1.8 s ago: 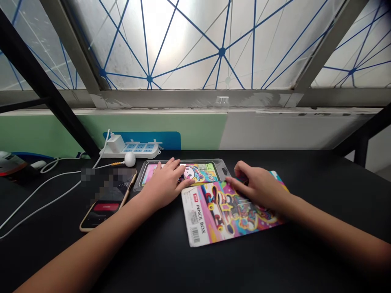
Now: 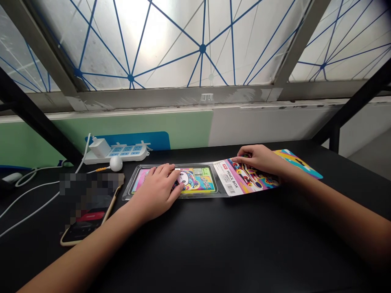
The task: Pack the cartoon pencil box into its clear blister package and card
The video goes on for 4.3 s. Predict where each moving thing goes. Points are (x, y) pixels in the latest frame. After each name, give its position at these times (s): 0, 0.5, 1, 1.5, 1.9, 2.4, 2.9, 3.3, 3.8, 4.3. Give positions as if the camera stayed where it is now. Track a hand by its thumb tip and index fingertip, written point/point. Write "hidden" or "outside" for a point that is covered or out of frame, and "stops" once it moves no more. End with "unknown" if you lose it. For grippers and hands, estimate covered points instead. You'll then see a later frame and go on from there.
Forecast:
colorful printed backing card: (269, 171) (248, 185) (256, 177) (212, 185) (206, 184) (208, 184) (207, 183) (190, 180) (198, 194) (203, 193)
cartoon pencil box: (175, 181) (186, 190) (203, 184) hidden hidden hidden hidden (191, 171) (198, 178) (203, 177)
clear plastic blister tray: (177, 182) (188, 192) (205, 186) hidden hidden hidden hidden (190, 165) (198, 176) (202, 175)
left hand: (182, 183)/(181, 175) (194, 186)/(197, 180) (159, 161)/(166, 156) (154, 164)/(163, 154) (164, 177)/(159, 159) (163, 168)/(155, 160) (157, 157)/(167, 162) (134, 149)/(153, 154) (181, 188)/(181, 169) (183, 193)/(183, 165)
right hand: (230, 159)/(239, 162) (219, 168)/(225, 172) (237, 172)/(232, 162) (177, 181)/(180, 170) (206, 166)/(206, 156) (224, 164)/(225, 171) (229, 166)/(235, 162) (228, 176)/(240, 180) (231, 193)/(212, 180) (221, 184)/(216, 171)

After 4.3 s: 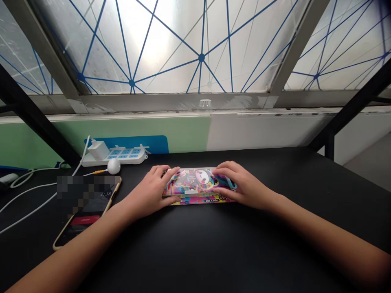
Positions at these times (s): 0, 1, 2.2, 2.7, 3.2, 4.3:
colorful printed backing card: (199, 199) (199, 172) (203, 180) (236, 178) (249, 175) (201, 213)
cartoon pencil box: (199, 182) (197, 179) hidden (189, 183) (181, 176) (185, 179)
clear plastic blister tray: (199, 181) (198, 185) (150, 173) (192, 185) (184, 178) (190, 179)
left hand: (179, 198)/(180, 170) (178, 187)/(184, 177) (187, 198)/(177, 171) (189, 199)/(179, 174) (174, 180)/(169, 170) (182, 189)/(176, 171)
right hand: (217, 189)/(213, 177) (220, 184)/(217, 174) (219, 195)/(212, 175) (231, 184)/(226, 179) (227, 183)/(208, 174) (164, 253)/(155, 218)

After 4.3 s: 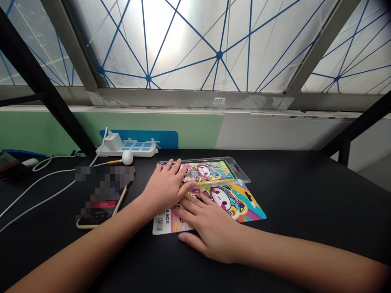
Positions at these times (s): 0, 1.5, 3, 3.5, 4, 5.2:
colorful printed backing card: (211, 208) (158, 221) stops
cartoon pencil box: (197, 173) (197, 172) (206, 211) (204, 211) (208, 216) (210, 206)
left hand: (194, 183)/(188, 166) (196, 182)/(188, 165) (165, 227)/(191, 227) (163, 238)/(171, 200) (162, 233)/(160, 184) (164, 214)/(165, 199)
right hand: (179, 239)/(169, 208) (214, 170)/(213, 163) (249, 221)/(238, 212) (237, 232)/(236, 205) (244, 179)/(239, 181) (236, 187)/(234, 189)

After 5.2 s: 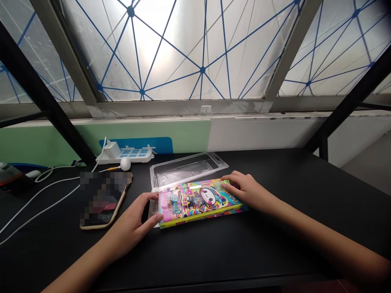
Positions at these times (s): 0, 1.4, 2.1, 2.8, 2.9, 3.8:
cartoon pencil box: (200, 202) (193, 202) (198, 202) (189, 156) (189, 161) (185, 169)
left hand: (159, 211)/(160, 198) (155, 216)/(162, 192) (155, 231)/(156, 186) (176, 168)/(160, 145) (174, 172)/(163, 152) (175, 181)/(178, 171)
right hand: (222, 184)/(222, 186) (221, 255)/(218, 228) (231, 206)/(225, 179) (213, 162)/(211, 144) (211, 165)/(210, 147) (205, 188)/(200, 182)

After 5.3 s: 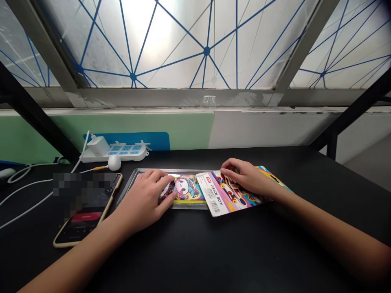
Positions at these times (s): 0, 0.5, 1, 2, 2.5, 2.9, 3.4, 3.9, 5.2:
colorful printed backing card: (243, 190) (253, 187) (253, 185) (256, 187) (216, 191) (203, 192) (204, 192) (201, 195) (192, 205)
cartoon pencil box: (174, 189) (178, 188) (176, 187) (197, 192) (159, 196) hidden hidden hidden (192, 186)
clear plastic blister tray: (175, 190) (179, 190) (178, 189) (198, 194) (149, 200) hidden hidden hidden (193, 184)
left hand: (175, 192)/(176, 182) (175, 193)/(176, 180) (175, 192)/(174, 180) (145, 166)/(157, 159) (141, 170)/(155, 159) (157, 174)/(153, 163) (157, 173)/(151, 161) (160, 167)/(158, 165) (174, 188)/(169, 162)
right hand: (221, 170)/(223, 173) (228, 171)/(232, 178) (230, 167)/(234, 173) (234, 180)/(230, 173) (183, 185)/(186, 171) (193, 176)/(193, 166) (220, 167)/(226, 177) (220, 177)/(229, 176) (213, 203)/(204, 185)

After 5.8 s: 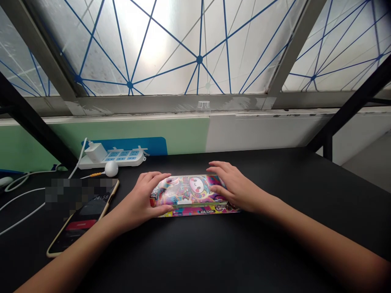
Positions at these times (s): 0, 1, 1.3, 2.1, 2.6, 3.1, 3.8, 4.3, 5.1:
colorful printed backing card: (195, 211) (188, 176) (187, 184) (195, 185) (215, 183) (224, 182) (236, 180) (244, 176) (246, 194)
cartoon pencil box: (192, 193) (188, 187) hidden hidden (160, 190) (185, 186) (176, 184) (172, 181) (173, 178)
clear plastic blister tray: (193, 192) (188, 191) hidden hidden (160, 192) (187, 187) (178, 186) (174, 182) (176, 178)
left hand: (170, 205)/(172, 177) (163, 193)/(166, 183) (167, 198)/(168, 197) (171, 195)/(166, 174) (170, 196)/(167, 177) (170, 196)/(167, 177) (166, 193)/(163, 177) (155, 183)/(153, 177) (156, 179)/(161, 172)
right hand: (208, 187)/(206, 173) (212, 188)/(210, 182) (205, 199)/(201, 187) (212, 216)/(199, 189) (202, 214)/(193, 185) unknown

